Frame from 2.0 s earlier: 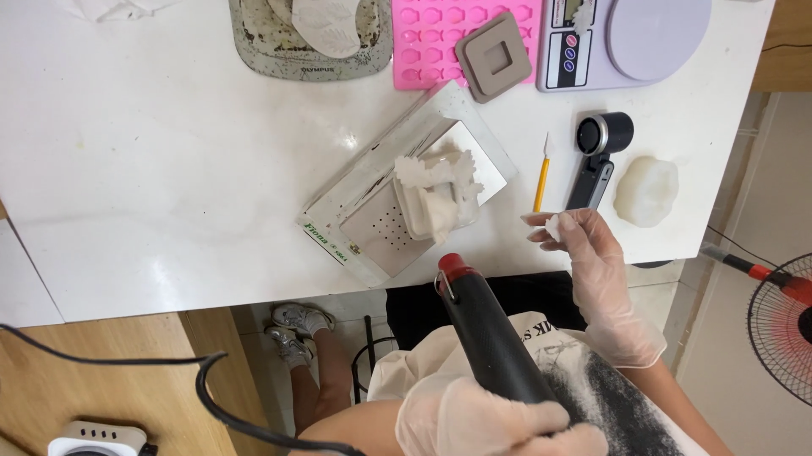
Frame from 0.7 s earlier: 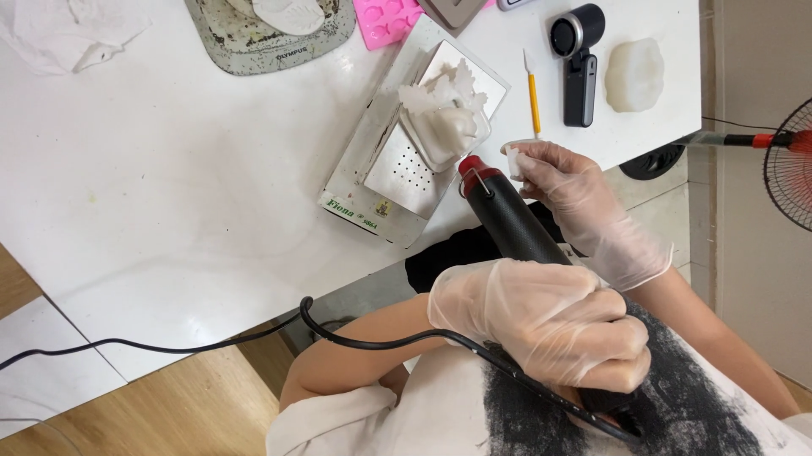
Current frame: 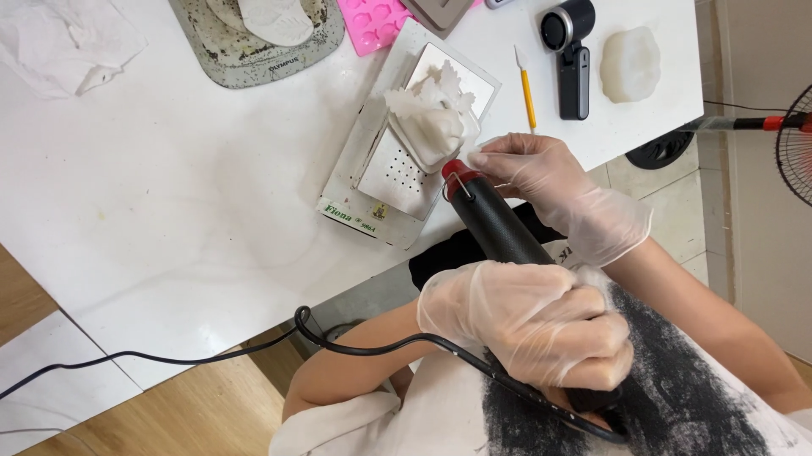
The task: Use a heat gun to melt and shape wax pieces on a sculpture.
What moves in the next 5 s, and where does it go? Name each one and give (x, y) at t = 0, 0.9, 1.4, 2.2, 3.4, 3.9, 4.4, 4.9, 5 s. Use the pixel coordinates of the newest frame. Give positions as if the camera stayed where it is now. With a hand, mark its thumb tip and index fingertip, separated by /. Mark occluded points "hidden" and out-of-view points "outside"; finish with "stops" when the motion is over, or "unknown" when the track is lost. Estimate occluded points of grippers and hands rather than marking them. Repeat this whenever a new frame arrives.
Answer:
black heat gun with red nozzle: (514, 247) (498, 244) (497, 274) (324, 273) (253, 254) (250, 259) (253, 262) (262, 272) (271, 276)
small white wax piece: (475, 156) (458, 152) (454, 160) (455, 156) (457, 147) (459, 146) (474, 139) (479, 158) (476, 161)
left hand: (603, 366)/(620, 345) (597, 414)/(610, 349) (592, 376)/(600, 372) (423, 265)/(382, 255) (310, 190)/(283, 195) (311, 186)/(280, 190) (317, 197)/(274, 188) (305, 230)/(264, 232) (314, 240)/(277, 247)
right hand: (478, 156)/(480, 156) (464, 153)/(475, 155) (462, 153)/(486, 144) (461, 154)/(465, 135) (466, 143)/(459, 131) (471, 143)/(459, 134) (524, 123)/(509, 122) (517, 187)/(529, 173) (517, 187)/(530, 173)

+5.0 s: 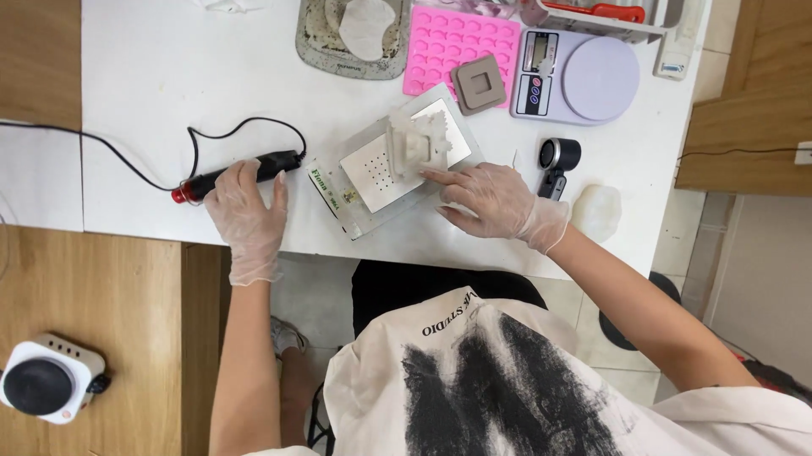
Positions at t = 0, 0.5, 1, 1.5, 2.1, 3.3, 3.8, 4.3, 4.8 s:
black heat gun with red nozzle: (237, 176) (236, 175) (236, 175) (236, 175) (248, 172) (348, 224) (429, 221) (451, 226) (438, 228)
small white wax piece: (422, 172) (415, 178) (421, 175) (438, 193) (462, 207) (464, 209) (465, 207) (464, 201) (449, 185)
left hand: (285, 178)/(256, 162) (385, 188)/(396, 203) (411, 176)/(426, 197) (406, 203)/(434, 236) (285, 174)/(271, 141) (389, 251)/(339, 232) (419, 352)/(456, 283) (479, 331)/(505, 316) (453, 345)/(490, 320)
right hand: (445, 210)/(454, 198) (446, 205)/(454, 193) (446, 202)/(457, 193) (454, 205)/(441, 192) (467, 216)/(465, 200) (474, 219)/(477, 210) (473, 218)/(473, 207) (468, 211)/(475, 205) (459, 198)/(472, 193)

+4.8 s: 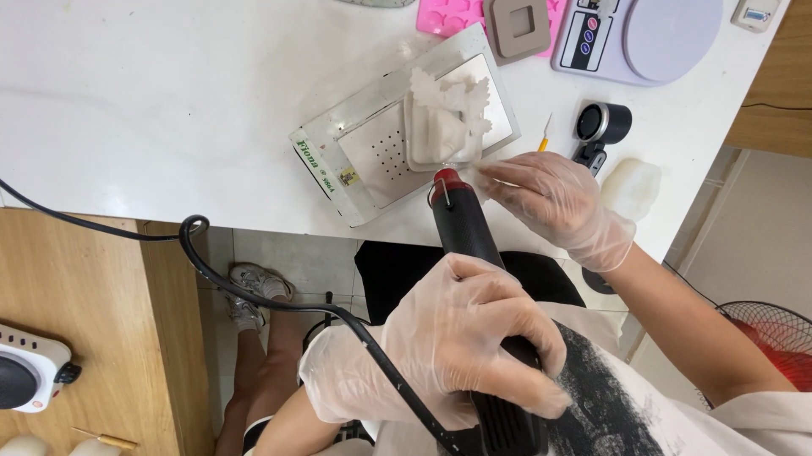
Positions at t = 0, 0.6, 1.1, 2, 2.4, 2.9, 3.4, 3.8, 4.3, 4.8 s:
black heat gun with red nozzle: (485, 285) (476, 280) (471, 282) (451, 294) (389, 304) (359, 327) (225, 232) (170, 143) (182, 137) (171, 157)
small white wax piece: (472, 172) (467, 170) (462, 170) (450, 174) (443, 170) (442, 159) (441, 152) (439, 149) (443, 154) (443, 155)
left hand: (485, 411)/(547, 412) (493, 404)/(533, 417) (484, 406)/(536, 416) (474, 424)/(511, 426) (448, 401)/(456, 397) (423, 398)/(424, 392) (291, 225)/(285, 193) (233, 120)/(236, 86) (264, 96)/(241, 72) (365, 161)/(335, 131)
right hand: (483, 188)/(503, 187) (478, 191)/(486, 181) (470, 188)/(478, 176) (466, 172)/(463, 165) (466, 170)/(450, 161) stops

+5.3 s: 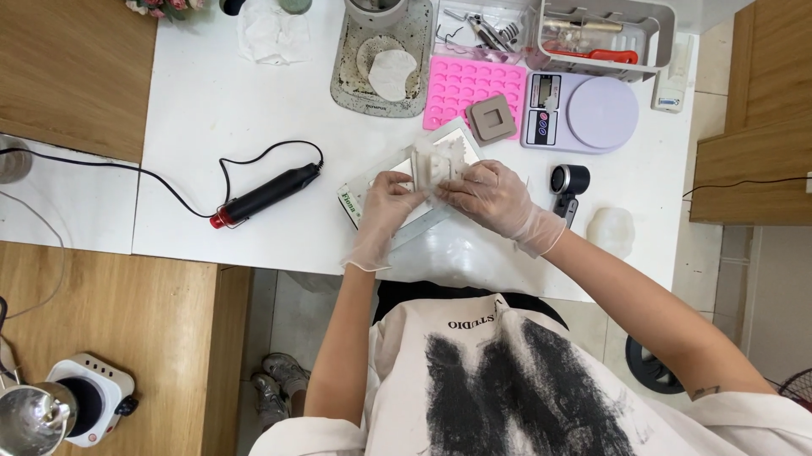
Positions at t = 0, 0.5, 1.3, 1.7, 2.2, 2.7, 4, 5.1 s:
small white wax piece: (436, 193) (435, 195) (441, 191) (442, 188) (446, 190) (435, 190) (437, 208) (431, 213)
left hand: (427, 194)/(408, 181) (433, 193)/(406, 183) (435, 188)/(408, 179) (435, 189)/(407, 179) (432, 190)/(406, 181) (412, 202)/(427, 220) (423, 213)/(440, 220) (416, 208)/(434, 213)
right hand: (455, 201)/(442, 190) (449, 204)/(440, 192) (457, 202)/(460, 183) (463, 199)/(465, 179) (473, 202)/(471, 193) (477, 212)/(481, 198) (478, 215)/(470, 205) (474, 220)/(462, 210)

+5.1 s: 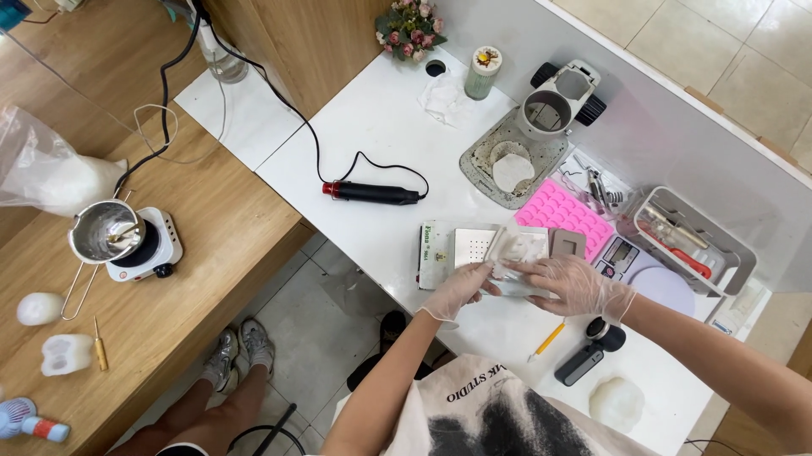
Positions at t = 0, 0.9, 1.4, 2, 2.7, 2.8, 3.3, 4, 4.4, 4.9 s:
right hand: (535, 299)/(533, 283) (538, 298)/(540, 278) (542, 297)/(547, 278) (543, 296)/(552, 279) (543, 298)/(547, 279) (543, 296)/(548, 278) (546, 296)/(552, 277) (543, 297)/(552, 278) (544, 293)/(550, 273) (546, 291)/(539, 270)

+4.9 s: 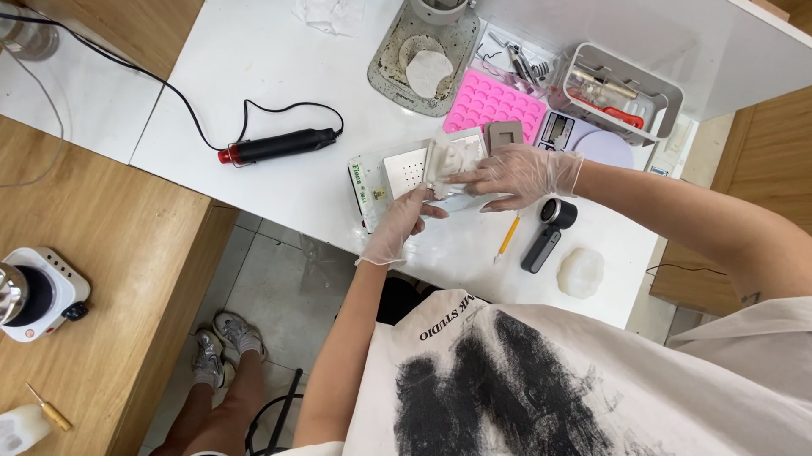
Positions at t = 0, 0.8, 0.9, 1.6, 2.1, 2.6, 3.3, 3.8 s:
small white wax piece: (444, 186) (453, 165) (453, 165) (453, 165) (453, 165) (458, 151) (472, 151) (476, 157)
left hand: (424, 183)/(439, 196) (420, 182)/(434, 197) (419, 179)/(433, 193) (405, 168)/(419, 189) (370, 158)/(385, 179) (435, 191)/(450, 159) (443, 188)/(459, 156) (446, 185)/(460, 152)
right hand: (489, 209)/(477, 190) (444, 216)/(461, 204) (431, 214)/(449, 190) (415, 201)/(448, 190) (430, 191)/(469, 172) (454, 182)/(469, 165) (464, 186)/(477, 170) (483, 196)/(498, 183)

